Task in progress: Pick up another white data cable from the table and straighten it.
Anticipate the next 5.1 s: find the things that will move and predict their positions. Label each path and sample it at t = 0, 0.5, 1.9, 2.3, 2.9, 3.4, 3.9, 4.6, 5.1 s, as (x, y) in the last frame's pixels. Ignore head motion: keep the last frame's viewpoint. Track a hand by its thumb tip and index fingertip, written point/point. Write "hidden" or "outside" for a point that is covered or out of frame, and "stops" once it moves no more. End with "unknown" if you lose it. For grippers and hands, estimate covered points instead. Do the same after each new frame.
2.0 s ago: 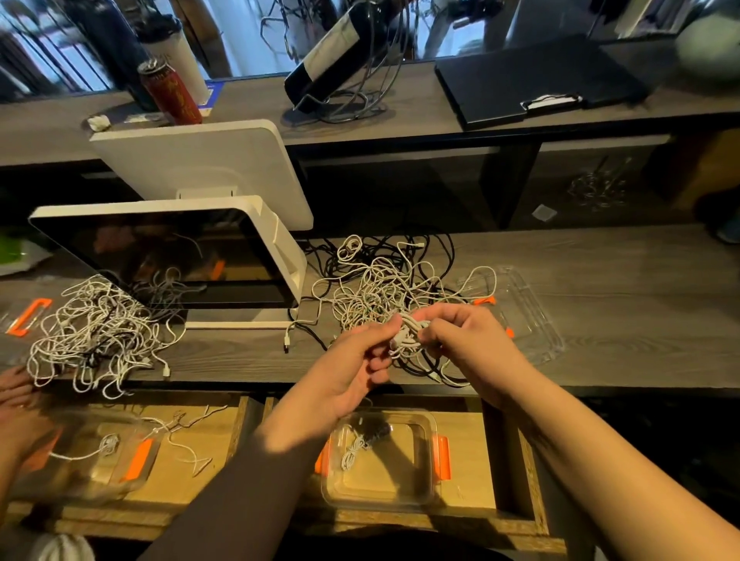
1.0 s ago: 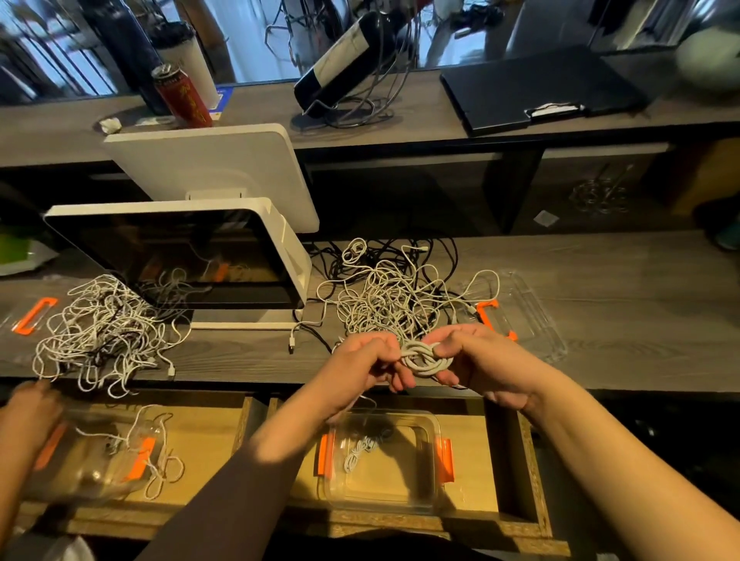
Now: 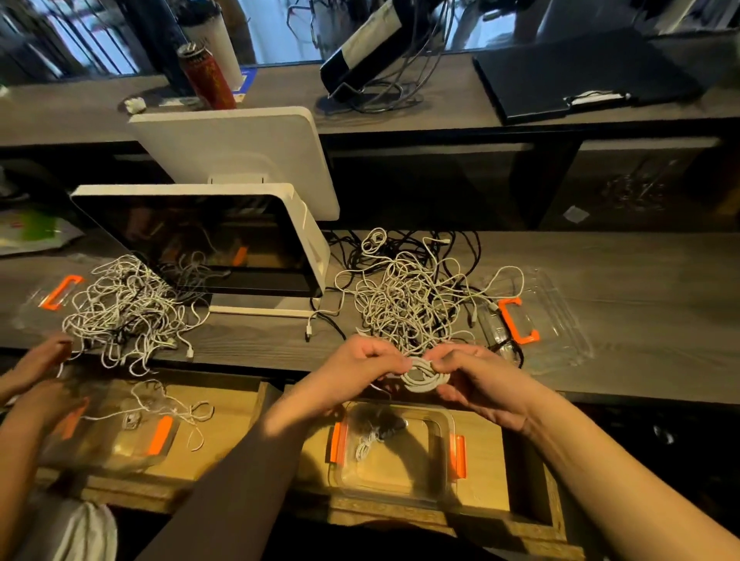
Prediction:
white data cable: (422, 374) (389, 431) (429, 462) stops
white data cable: hidden hidden (374, 362) (382, 321) (397, 303) (407, 292) (401, 300) (386, 314) (395, 326)
left hand: (410, 360)/(404, 372) (387, 424)/(380, 418) (371, 370)/(373, 371) (373, 322)/(373, 341) (368, 301)/(354, 334) (358, 292)/(350, 326) (334, 287)/(342, 311) (378, 289)/(373, 339) (387, 313)/(412, 320)
right hand: (429, 369)/(417, 364) (393, 431)/(404, 431) (383, 360)/(383, 355) (390, 327)/(388, 321) (414, 302)/(433, 300) (451, 279)/(463, 288) (461, 301)/(470, 301) (399, 315)/(392, 329) (402, 329)/(401, 350)

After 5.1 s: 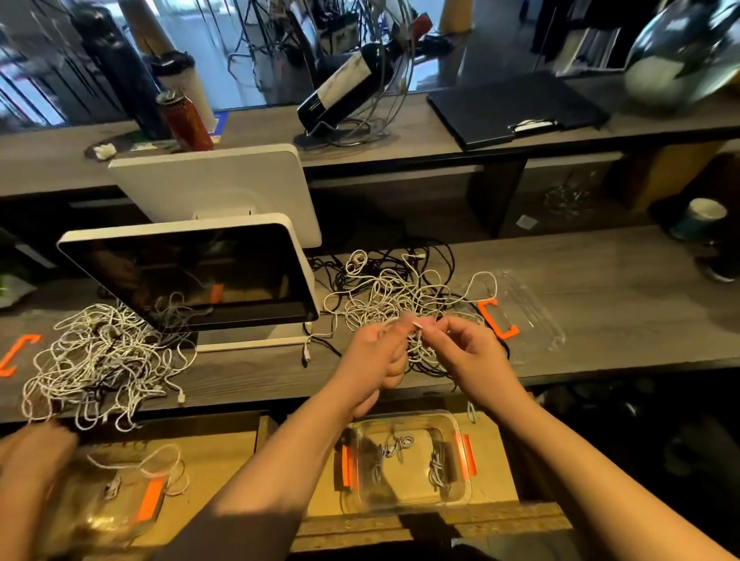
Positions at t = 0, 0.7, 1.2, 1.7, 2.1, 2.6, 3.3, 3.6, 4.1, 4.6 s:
white data cable: (416, 325) (380, 341) (387, 375) (443, 357) (446, 359) (444, 351) (359, 332) (382, 330) (405, 328) (404, 378)
left hand: (411, 313)/(429, 319) (356, 287)/(395, 308) (379, 271)/(381, 312) (443, 306)/(458, 385) (460, 377)/(455, 407) (420, 319)/(450, 322) (320, 294)/(355, 288) (358, 294)/(398, 296) (374, 277)/(418, 280) (421, 304)/(440, 335)
right hand: (424, 326)/(423, 347) (391, 369)/(406, 405) (387, 409)/(386, 412) (434, 359)/(451, 362) (450, 354)/(459, 356) (455, 398)/(462, 398) (467, 363)/(460, 386) (465, 371)/(469, 378) (421, 384)/(415, 385) (402, 394)/(408, 408)

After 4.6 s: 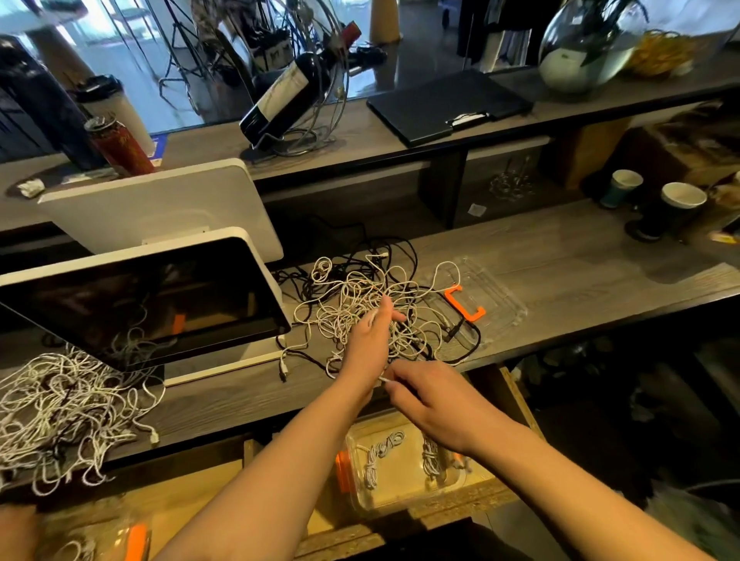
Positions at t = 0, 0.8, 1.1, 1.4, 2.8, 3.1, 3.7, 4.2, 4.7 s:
white data cable: (383, 368) (410, 354) (398, 350) (394, 339) (394, 359) (406, 354) (382, 338) (386, 316) (400, 333)
left hand: (388, 294)/(411, 322) (431, 353)/(437, 385) (411, 323)/(428, 351) (390, 297)/(425, 298) (409, 308)/(439, 357) (433, 347)/(450, 385) (381, 295)/(417, 305) (365, 281)/(411, 284) (382, 315)/(398, 304)
right hand: (382, 382)/(390, 395) (418, 340)/(432, 341) (427, 327)/(432, 342) (422, 330)/(420, 347) (396, 343)/(420, 340) (411, 332)/(415, 334) (414, 323)/(424, 351) (375, 335)/(373, 345) (401, 347)/(403, 352)

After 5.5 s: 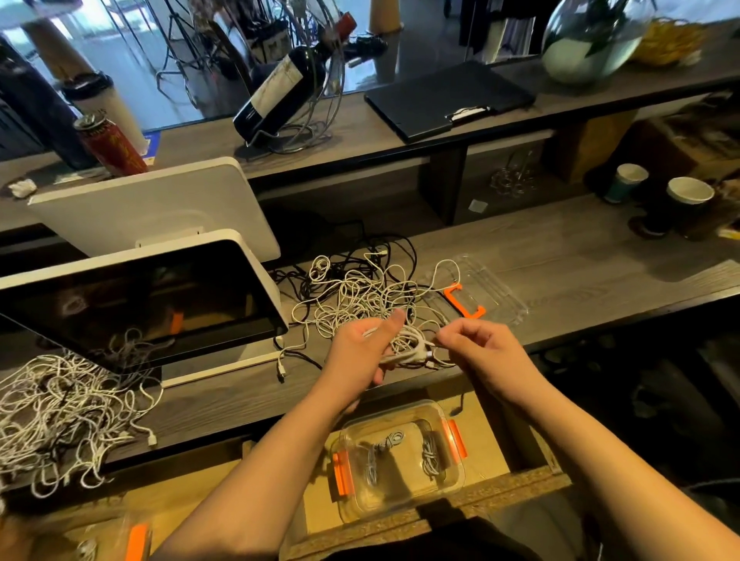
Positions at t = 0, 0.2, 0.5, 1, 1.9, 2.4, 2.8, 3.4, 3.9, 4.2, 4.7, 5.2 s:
white data cable: (405, 346) (406, 342) (401, 335) (421, 360) (376, 319) (408, 337) (458, 345) (450, 326) (440, 322) (448, 345) (470, 341) (459, 340)
left hand: (403, 310)/(391, 347) (402, 307)/(398, 337) (392, 298)/(369, 345) (419, 327)/(401, 368) (364, 298)/(371, 309) (387, 316)/(385, 345) (448, 323)/(437, 358) (428, 290)/(432, 337) (412, 292)/(417, 333) (434, 314)/(438, 349) (459, 312)/(462, 356) (446, 325)/(461, 363)
right hand: (440, 333)/(431, 344) (435, 351)/(428, 359) (401, 382)/(405, 401) (431, 329)/(429, 336) (408, 346)/(427, 377) (407, 373)/(427, 388) (462, 312)/(458, 320) (447, 354)/(445, 367) (462, 356)/(442, 362) (462, 346)/(447, 334) (450, 311)/(458, 333) (460, 302)/(459, 318)

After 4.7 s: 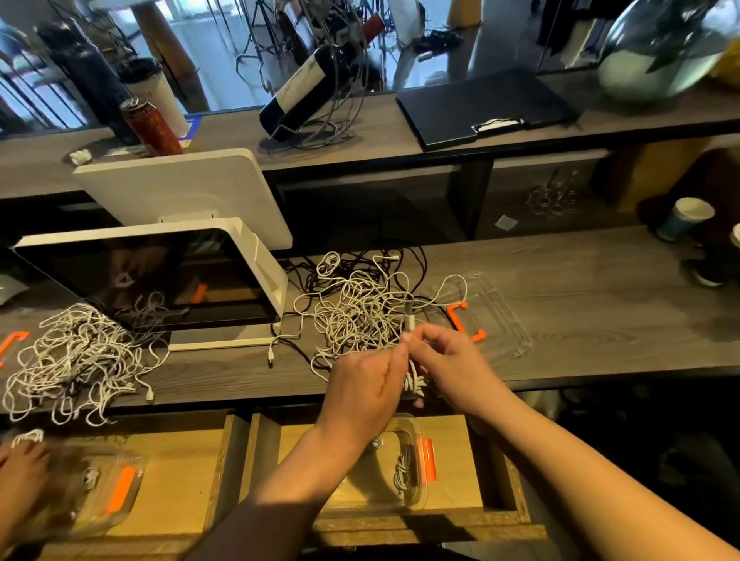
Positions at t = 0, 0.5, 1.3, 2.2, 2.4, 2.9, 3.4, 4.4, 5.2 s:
white data cable: (412, 370) (407, 367) (402, 363) (409, 347) (408, 347) (404, 336) (394, 341) (391, 366) (365, 434)
left hand: (404, 339)/(396, 385) (399, 348)/(403, 390) (390, 364)/(402, 353) (401, 348)/(409, 321) (402, 348)/(406, 326) (394, 335)/(388, 318) (384, 339)/(386, 327) (383, 362)/(390, 355) (346, 437)/(347, 432)
right hand: (403, 335)/(404, 359) (411, 329)/(405, 345) (406, 335)/(405, 316) (417, 334)/(404, 342) (417, 335)/(406, 335) (402, 328)/(406, 322) (397, 334)/(399, 335) (402, 357)/(394, 356) (372, 433)/(380, 418)

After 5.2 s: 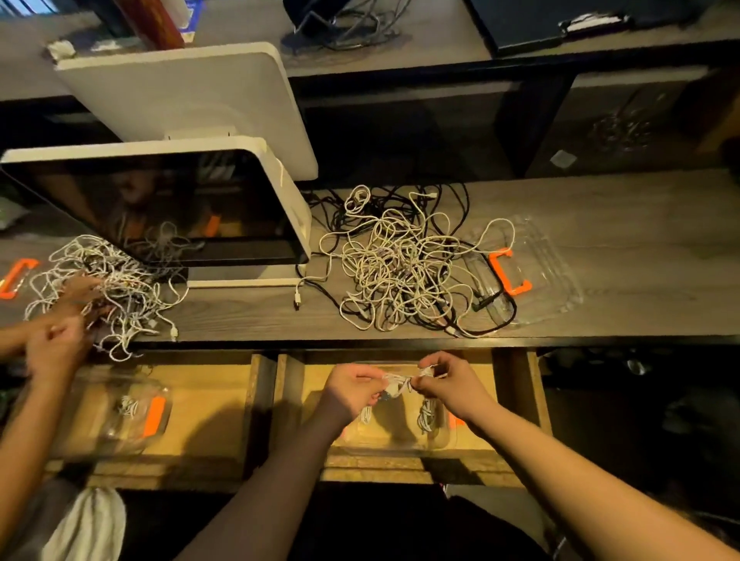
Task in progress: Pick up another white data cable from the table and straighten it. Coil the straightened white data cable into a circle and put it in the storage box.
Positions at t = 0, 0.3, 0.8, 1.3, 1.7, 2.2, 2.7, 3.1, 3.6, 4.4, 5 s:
white data cable: (398, 383) (382, 390) stops
white data cable: hidden hidden (400, 326) (405, 309) (419, 287) (426, 221) (428, 241) (432, 236) (499, 189) (449, 197) (472, 183)
left hand: (384, 388)/(385, 383) (365, 384)/(367, 381) (380, 341)/(383, 333) (397, 314)/(405, 308) (404, 293)/(407, 295) (382, 236)/(389, 246) (406, 234)/(419, 260) (414, 231)/(411, 273) (411, 252)/(416, 268) (443, 179)/(448, 196) (425, 201)/(436, 216)
right hand: (412, 386)/(421, 372) (388, 391)/(403, 378) (412, 322)/(414, 322) (419, 317)/(407, 310) (421, 285)/(432, 292) (459, 233)/(468, 253) (445, 233)/(443, 215) (444, 230)/(441, 248) (557, 176)/(536, 196) (442, 191)/(447, 220) (519, 150)/(515, 191)

